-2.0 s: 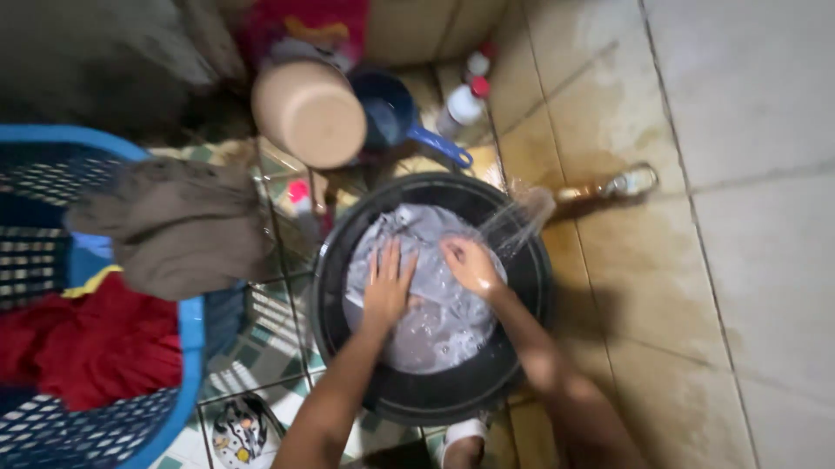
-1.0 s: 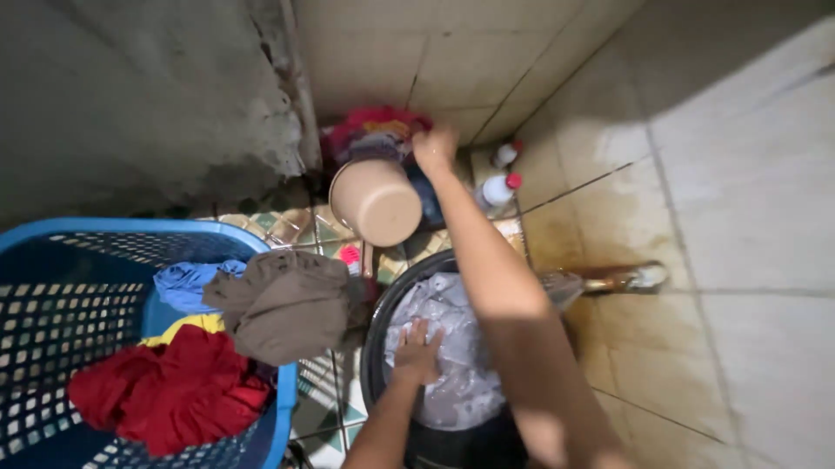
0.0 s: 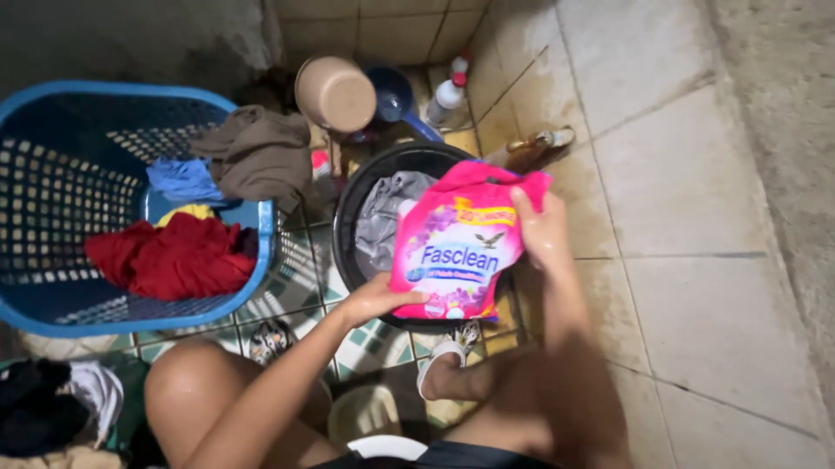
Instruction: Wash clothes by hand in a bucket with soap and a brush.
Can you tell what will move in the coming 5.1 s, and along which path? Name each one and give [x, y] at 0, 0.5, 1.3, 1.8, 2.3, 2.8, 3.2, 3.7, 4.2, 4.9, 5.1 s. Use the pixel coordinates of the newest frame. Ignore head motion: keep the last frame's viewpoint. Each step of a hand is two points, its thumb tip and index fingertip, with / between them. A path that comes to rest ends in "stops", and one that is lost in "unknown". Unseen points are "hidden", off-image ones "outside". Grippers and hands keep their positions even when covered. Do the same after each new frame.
pink Fasclean detergent bag: [461, 244] [457, 258] [461, 264] [466, 264] [469, 267] [469, 269] [476, 266] [484, 263] [482, 260] [486, 263] [468, 264]
left hand: [425, 299]/[431, 283] [440, 303]/[456, 285] [447, 300]/[463, 293] [448, 296]/[462, 290] [449, 300]/[459, 294] [450, 295]/[461, 295] [461, 303]/[471, 293] [459, 285]/[474, 288] [456, 277]/[476, 285] [450, 288]/[462, 275] [439, 283]/[450, 261]
right hand: [515, 192]/[511, 195] [534, 200]/[532, 204] [538, 205]/[538, 212] [541, 209]/[540, 214] [544, 215]/[545, 220] [543, 216]/[544, 219] [549, 208]/[548, 212] [554, 204]/[555, 210] [548, 201]/[549, 201] [560, 257]/[561, 248] [538, 258]/[537, 250]

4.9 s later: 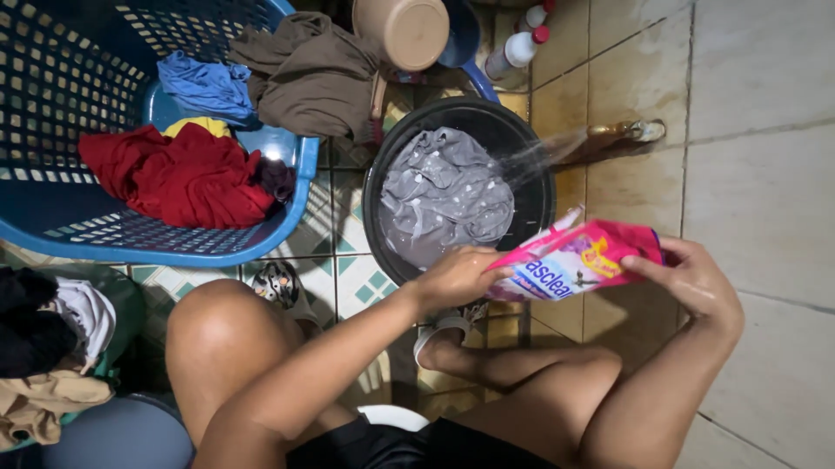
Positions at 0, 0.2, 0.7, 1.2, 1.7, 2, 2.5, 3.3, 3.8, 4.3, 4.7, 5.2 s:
pink Fasclean detergent bag: [574, 261] [554, 258] [573, 197] [489, 1] outside [475, 10] [440, 29] [454, 13] stops
beige plastic dipper: [402, 29] [402, 29] [402, 29] [402, 29] [402, 29] [402, 29] [402, 29] [402, 29] [475, 82] [493, 63] [449, 76] [478, 52]
wet grey garment: [445, 190] [445, 190] [445, 190] [445, 190] [445, 190] [445, 190] [445, 190] [445, 190] [445, 190] [445, 190] [445, 190] [465, 224]
round black basin: [458, 194] [458, 194] [458, 194] [458, 194] [458, 194] [458, 194] [458, 194] [458, 194] [458, 194] [458, 194] [458, 194] [527, 222]
left hand: [510, 272]/[522, 259] [495, 263]/[511, 241] [482, 308]/[469, 289] [488, 315]/[476, 300] [489, 316]/[473, 296] [497, 317]/[483, 293] [497, 309]/[485, 282] [497, 303]/[481, 275] [490, 295]/[479, 273] [488, 294]/[478, 268] [485, 297]/[473, 273] [465, 300]/[451, 272]
right hand: [627, 262]/[626, 251] [606, 258]/[603, 249] [633, 185]/[614, 168] outside outside outside [467, 4]/outside [473, 105]/[514, 60] [468, 124]/[509, 73] [486, 107]/[527, 41] [414, 74]/[472, 46] [460, 203]/[470, 193]

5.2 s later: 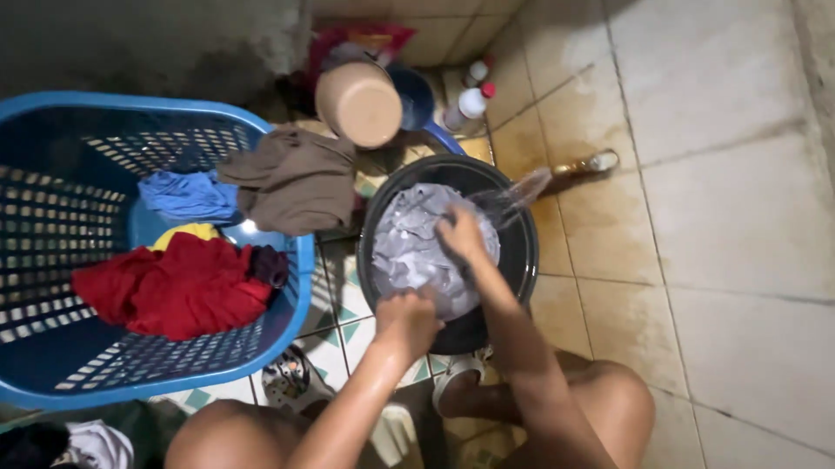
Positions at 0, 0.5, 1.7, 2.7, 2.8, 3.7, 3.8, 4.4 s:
pink scrub brush: hidden [352, 178] [352, 178] hidden hidden [444, 222] [434, 252] [442, 266]
wet grey garment: [428, 248] [443, 240] [422, 259] [422, 259] [422, 259] [422, 259] [422, 259] [408, 268]
round black basin: [447, 254] [468, 248] [448, 249] [444, 265] [446, 277] [434, 253] [435, 249] [407, 257]
brass tap handle: [570, 168] [570, 168] [595, 157] [585, 116] stops
left hand: [443, 326]/[424, 298] [417, 325]/[399, 295] [373, 304]/[338, 283] [374, 318]/[353, 311] [374, 325]/[352, 317] [359, 293]/[328, 272] [360, 297]/[325, 273] [373, 278]/[371, 265]
right hand: [437, 220]/[446, 207] [424, 278]/[424, 260] [532, 141]/[575, 137] [375, 162]/[375, 154] [370, 164]/[375, 154] [435, 245]/[451, 226] [427, 271]/[442, 251] [430, 278]/[439, 274]

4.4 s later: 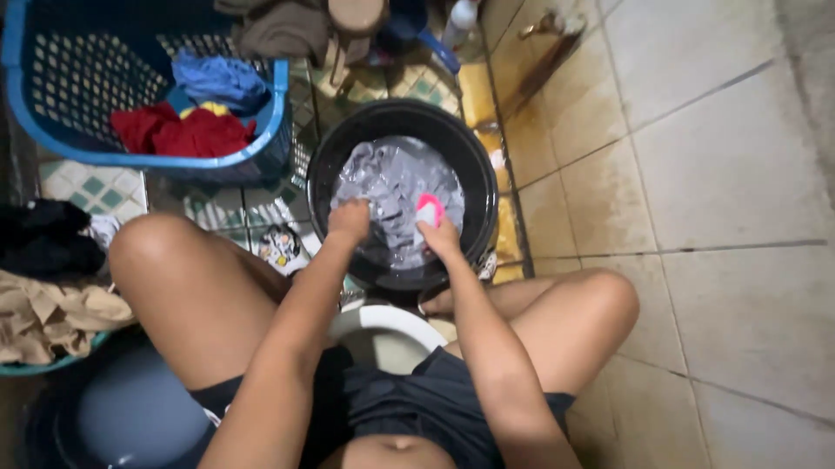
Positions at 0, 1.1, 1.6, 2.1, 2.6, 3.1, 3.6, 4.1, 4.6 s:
pink scrub brush: [429, 211] [433, 228] [406, 230] [384, 202] [405, 212] [314, 217] [432, 203] [393, 210] [457, 193]
wet grey garment: [395, 195] [396, 186] [390, 179] [395, 189] [387, 150] [398, 172] [461, 131] [408, 188] [425, 175]
left hand: [360, 219]/[359, 207] [358, 219]/[358, 226] [355, 231]/[345, 231] [355, 233]/[343, 242] [292, 192]/[304, 200] [276, 210]/[280, 225] [297, 184]/[303, 194] [349, 233]/[352, 236] [347, 196]/[350, 196]
right hand: [417, 223]/[426, 222] [426, 242]/[446, 224] [397, 241]/[416, 218] [376, 214]/[392, 200] [397, 217]/[421, 206] [315, 225]/[331, 205] [418, 204]/[443, 204] [389, 225]/[396, 199] [451, 187]/[447, 187]

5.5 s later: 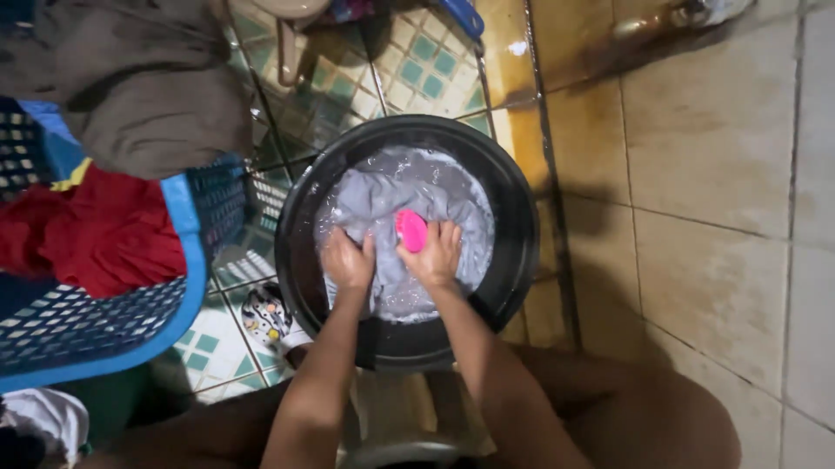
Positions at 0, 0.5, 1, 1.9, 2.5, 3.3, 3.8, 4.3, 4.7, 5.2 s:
pink scrub brush: [411, 231] [415, 234] [428, 229] [357, 213] [331, 213] [342, 211] [409, 215] [400, 238] [388, 241] [431, 264]
wet grey garment: [402, 234] [406, 237] [399, 238] [414, 220] [401, 208] [391, 216] [359, 220] [367, 219] [373, 234] [378, 225]
left hand: [368, 232]/[337, 226] [356, 216]/[346, 212] [394, 239]/[375, 212] [350, 227]/[350, 220] [297, 202]/[321, 209] [284, 227]/[292, 241] [282, 249]/[286, 255] [318, 245]/[322, 241] [336, 246]/[342, 241] [318, 251]/[315, 238]
right hand: [401, 241]/[428, 223] [407, 246]/[432, 227] [415, 234]/[432, 223] [344, 218]/[361, 200] [322, 227]/[337, 196] [337, 216]/[358, 190] [399, 221]/[426, 209] [393, 256]/[407, 231] [386, 263]/[389, 231] [426, 282]/[427, 255]

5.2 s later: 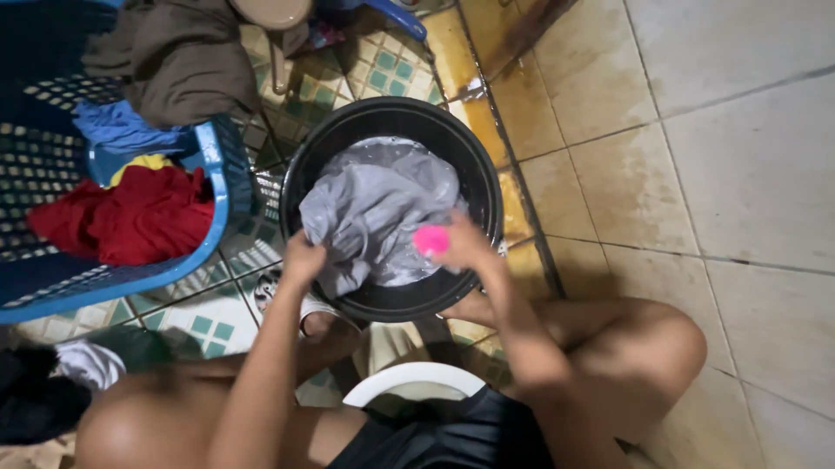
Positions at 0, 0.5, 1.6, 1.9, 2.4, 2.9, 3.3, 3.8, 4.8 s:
pink scrub brush: [432, 241] [311, 209] [387, 216] [428, 195] [363, 210] [402, 188] [377, 210] [424, 216] [452, 189]
wet grey garment: [378, 211] [376, 214] [349, 226] [355, 224] [373, 207] [358, 212] [355, 220] [366, 222] [385, 192]
left hand: [326, 239]/[322, 229] [290, 228]/[302, 234] [235, 227]/[255, 238] [242, 228]/[255, 257] [295, 220]/[299, 232] [280, 217]/[277, 225] [247, 221]/[260, 236] [329, 253]/[329, 262] [338, 197]/[334, 176]
right hand: [429, 259]/[428, 234] [300, 215]/[319, 193] [376, 220]/[393, 200] [415, 194]/[439, 189] [353, 215]/[368, 196] [402, 185]/[415, 183] [365, 218]/[381, 198] [411, 221]/[420, 205] [439, 190]/[460, 170]

